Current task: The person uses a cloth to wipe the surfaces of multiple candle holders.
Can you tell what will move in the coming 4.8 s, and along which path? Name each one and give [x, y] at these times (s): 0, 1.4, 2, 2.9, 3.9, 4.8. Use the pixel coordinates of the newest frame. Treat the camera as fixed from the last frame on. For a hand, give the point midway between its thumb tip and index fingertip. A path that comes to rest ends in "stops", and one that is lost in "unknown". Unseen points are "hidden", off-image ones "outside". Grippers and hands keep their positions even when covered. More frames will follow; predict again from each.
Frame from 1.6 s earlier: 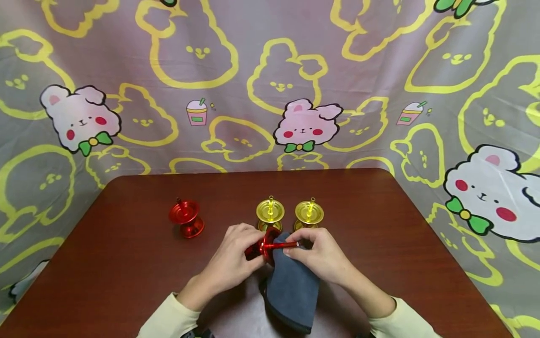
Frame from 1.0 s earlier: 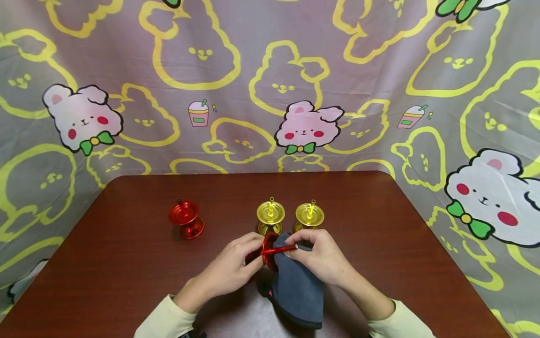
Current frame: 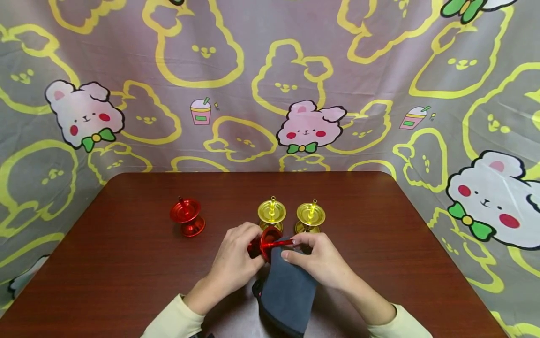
red metal candle holder: [264, 246] [263, 254] [259, 259] [261, 269] [257, 245] [268, 243]
dark grey cloth: [289, 291] [301, 286] [301, 288] [302, 285] [297, 270] [294, 270]
left hand: [266, 248] [270, 256] [269, 262] [270, 274] [264, 249] [278, 249]
right hand: [282, 254] [283, 253] [278, 257] [281, 257] [294, 236] [286, 240]

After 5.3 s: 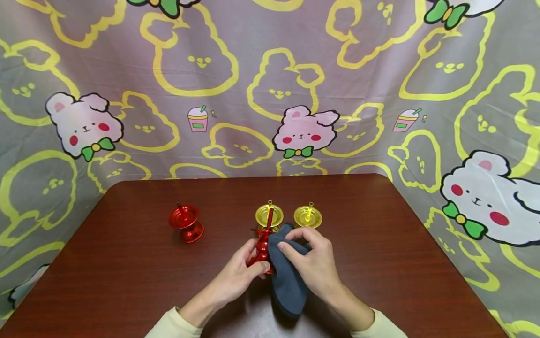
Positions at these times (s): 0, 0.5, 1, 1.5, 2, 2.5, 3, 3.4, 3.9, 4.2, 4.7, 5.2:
red metal candle holder: [264, 245] [264, 245] [264, 244] [264, 245] [277, 253] [266, 244] stops
dark grey cloth: [288, 273] [286, 274] [287, 274] [287, 279] [295, 283] [287, 279] [287, 281] [285, 283] [287, 282] stops
left hand: [271, 253] [270, 250] [268, 246] [263, 251] [272, 256] [259, 241] [263, 240] [268, 241] stops

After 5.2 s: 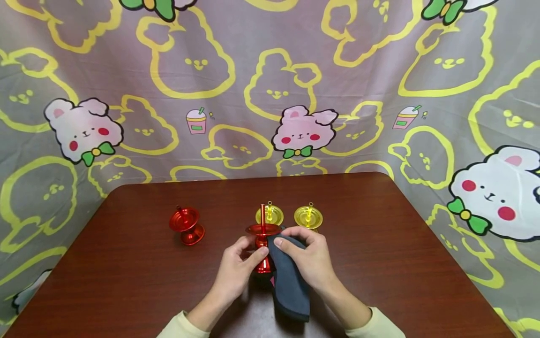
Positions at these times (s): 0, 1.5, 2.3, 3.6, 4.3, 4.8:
left hand: [266, 244] [260, 243] [265, 248] [261, 246] [258, 243] [253, 241]

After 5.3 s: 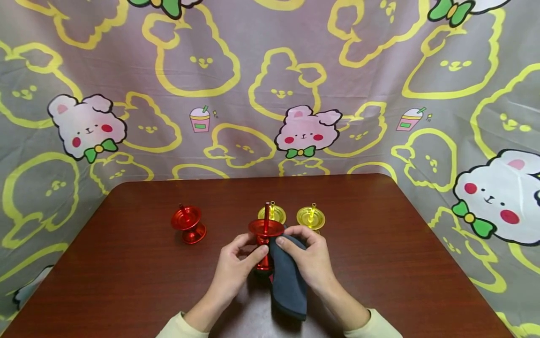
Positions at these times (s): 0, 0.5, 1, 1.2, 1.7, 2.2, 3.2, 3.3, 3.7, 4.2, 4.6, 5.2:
left hand: [265, 241] [267, 245] [266, 241] [270, 243] [268, 244] [266, 243] [265, 251] [266, 251] [270, 255] [266, 246] stops

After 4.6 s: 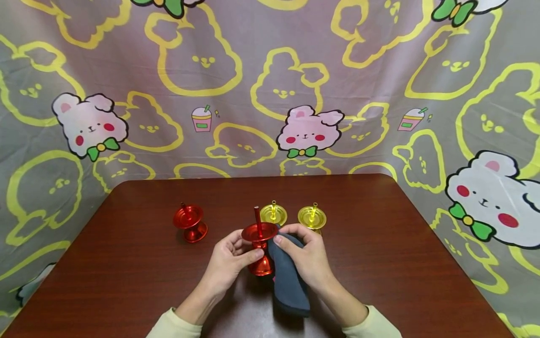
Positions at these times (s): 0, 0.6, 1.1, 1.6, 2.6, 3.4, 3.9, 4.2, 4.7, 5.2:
red metal candle holder: [261, 245] [264, 243] [260, 242] [259, 243] [256, 246] [250, 244] [239, 230] [240, 229] [249, 235] [249, 235]
dark grey cloth: [289, 276] [290, 276] [286, 276] [288, 275] [286, 277] [283, 275] [276, 279] [268, 279] [266, 292] [277, 298]
left hand: [261, 245] [264, 244] [260, 243] [260, 242] [256, 244] [254, 242] [244, 226] [244, 227] [258, 234] [255, 234]
right hand: [276, 237] [277, 236] [275, 236] [275, 235] [273, 236] [275, 238] [276, 240] [272, 240] [262, 245] [263, 263]

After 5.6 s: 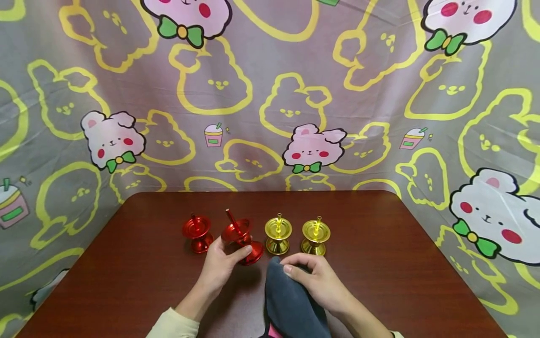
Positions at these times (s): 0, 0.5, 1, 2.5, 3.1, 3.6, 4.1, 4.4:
dark grey cloth: [294, 303] [302, 302] [306, 300] [311, 302] [318, 304] stops
left hand: [248, 241] [248, 241] [248, 238] [257, 253] [274, 238] [280, 236] stops
right hand: [281, 268] [293, 265] [298, 263] [303, 264] [311, 266] stops

